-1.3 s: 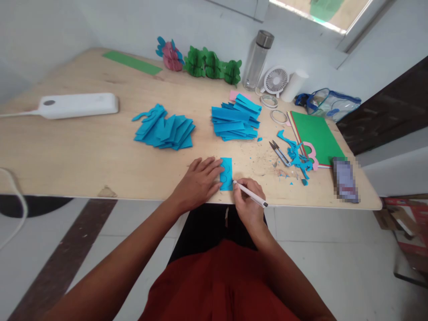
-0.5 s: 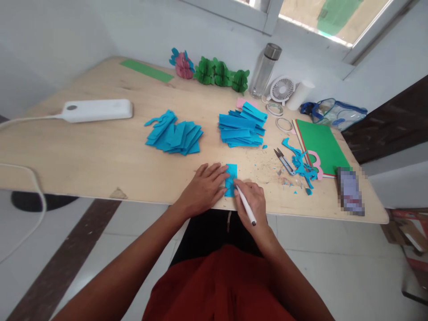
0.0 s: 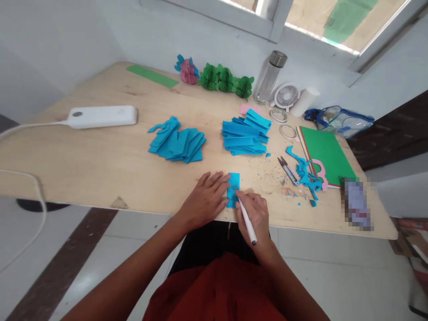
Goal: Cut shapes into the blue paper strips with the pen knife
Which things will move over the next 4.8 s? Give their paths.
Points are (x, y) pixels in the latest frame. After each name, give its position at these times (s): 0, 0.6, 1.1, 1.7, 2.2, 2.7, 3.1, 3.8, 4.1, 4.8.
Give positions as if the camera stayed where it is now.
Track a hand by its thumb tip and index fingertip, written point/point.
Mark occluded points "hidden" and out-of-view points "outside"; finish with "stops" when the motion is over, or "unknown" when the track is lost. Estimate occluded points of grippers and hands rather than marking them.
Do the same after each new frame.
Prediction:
white pen knife: (247, 220) (243, 214) (243, 214) (243, 215) (243, 214) (243, 213) (257, 190) (251, 184) (250, 184) (250, 187)
left hand: (225, 199)/(231, 187) (225, 198)/(231, 186) (223, 200)/(230, 182) (218, 205)/(232, 189) stops
right hand: (239, 203)/(234, 191) (235, 198)/(229, 189) (234, 199)/(229, 188) (235, 199)/(229, 188) (235, 198)/(229, 186) (235, 198)/(229, 187) (239, 185)/(234, 179) (234, 181)/(233, 179) stops

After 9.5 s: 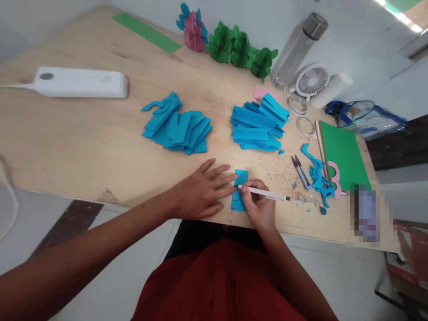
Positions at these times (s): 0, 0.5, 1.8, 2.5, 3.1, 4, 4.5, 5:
white pen knife: (264, 193) (266, 194) (268, 193) (269, 194) (259, 218) (256, 218) (271, 209) (265, 206)
left hand: (222, 207)/(236, 192) (222, 207)/(236, 192) (222, 206)/(235, 193) (221, 206)/(235, 193) (221, 205)/(236, 193) (230, 204)/(236, 191) stops
right hand: (244, 187)/(243, 190) (246, 188)/(245, 190) (248, 186)/(247, 188) (249, 187)/(248, 189) (246, 203)/(240, 194) (245, 204)/(238, 194) (249, 201)/(246, 195) (243, 199)/(242, 199)

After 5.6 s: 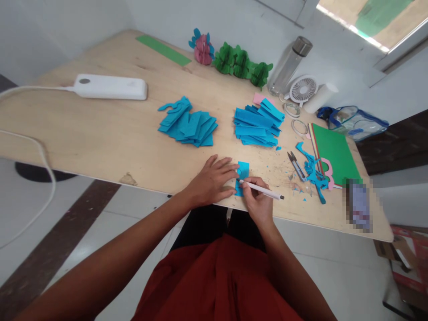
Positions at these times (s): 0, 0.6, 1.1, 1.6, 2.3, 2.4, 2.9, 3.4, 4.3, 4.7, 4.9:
white pen knife: (262, 189) (263, 190) (265, 192) (266, 193) (268, 193) (268, 193) (268, 193) (265, 194) (277, 193) (260, 203) (259, 203)
left hand: (233, 190)/(237, 179) (232, 191)/(238, 180) (232, 191)/(237, 180) (232, 191)/(237, 180) (232, 191)/(237, 180) (232, 190)/(237, 180) (233, 191)/(236, 180) (233, 191)/(236, 180) (232, 191)/(237, 180) (234, 189)/(240, 179) (240, 195)/(238, 191)
right hand: (244, 183)/(242, 183) (246, 184)/(244, 184) (248, 185)/(247, 186) (250, 186)/(248, 188) (251, 186)/(248, 190) (251, 187)/(248, 190) (251, 188)/(248, 191) (248, 188)/(246, 191) (259, 186)/(256, 183) (255, 190)/(249, 179) (253, 190)/(248, 178)

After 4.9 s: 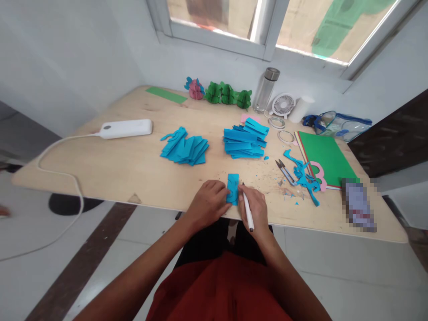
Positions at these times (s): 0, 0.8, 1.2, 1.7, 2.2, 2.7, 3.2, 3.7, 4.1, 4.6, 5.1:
white pen knife: (247, 210) (250, 209) (270, 207) (282, 202) (281, 205) (280, 205) (278, 206) (278, 206) (280, 205) (285, 204) (270, 203)
folded blue paper strip: (233, 189) (233, 189) (233, 185) (229, 187) (227, 185) (234, 178) (179, 147) hidden hidden hidden hidden
curvy blue paper template: (231, 191) (218, 189) (245, 192) (258, 184) (257, 186) (257, 186) (256, 187) (256, 186) (257, 186) (261, 185) (249, 189)
left hand: (229, 203)/(228, 200) (216, 203)/(216, 200) (240, 205)/(241, 203) (236, 196)/(233, 191) (232, 189)/(225, 182) (231, 188)/(231, 179) (181, 151)/(173, 139) (200, 149)/(200, 145) (227, 144)/(230, 147) (231, 186)/(237, 183) (240, 202)/(247, 191)
right hand: (242, 197)/(236, 187) (244, 197)/(238, 188) (251, 193)/(252, 189) (263, 188)/(263, 184) (263, 191)/(261, 188) (262, 191)/(261, 188) (260, 192)/(260, 188) (260, 192)/(260, 188) (262, 191)/(261, 188) (266, 189)/(265, 186) (255, 191)/(254, 188)

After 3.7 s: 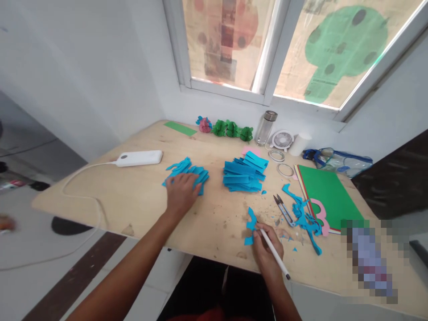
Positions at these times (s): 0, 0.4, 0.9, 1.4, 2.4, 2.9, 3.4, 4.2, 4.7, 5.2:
white pen knife: (274, 252) (275, 252) (280, 252) (265, 249) (248, 256) (244, 254) (244, 257) (226, 259) stops
curvy blue paper template: (251, 226) (252, 226) (255, 225) (243, 229) (240, 230) (239, 229) (239, 230) (224, 230) stops
folded blue paper strip: hidden hidden (240, 229) (240, 227) (241, 226) (240, 225) (240, 226) (225, 226) stops
left hand: (199, 183)/(200, 178) (225, 178)/(228, 181) (225, 225)/(231, 221) (233, 244)/(241, 230) (231, 239)/(239, 231) (232, 239)/(240, 224) (230, 239)/(239, 226) (214, 233)/(224, 221) (216, 236)/(225, 222) (218, 238)/(225, 222)
right hand: (255, 233)/(255, 228) (256, 233)/(257, 228) (259, 231)/(259, 227) (249, 232)/(249, 228) (242, 246)/(240, 230) (240, 243)/(238, 229) (239, 244)/(236, 231) (222, 245)/(219, 230) stops

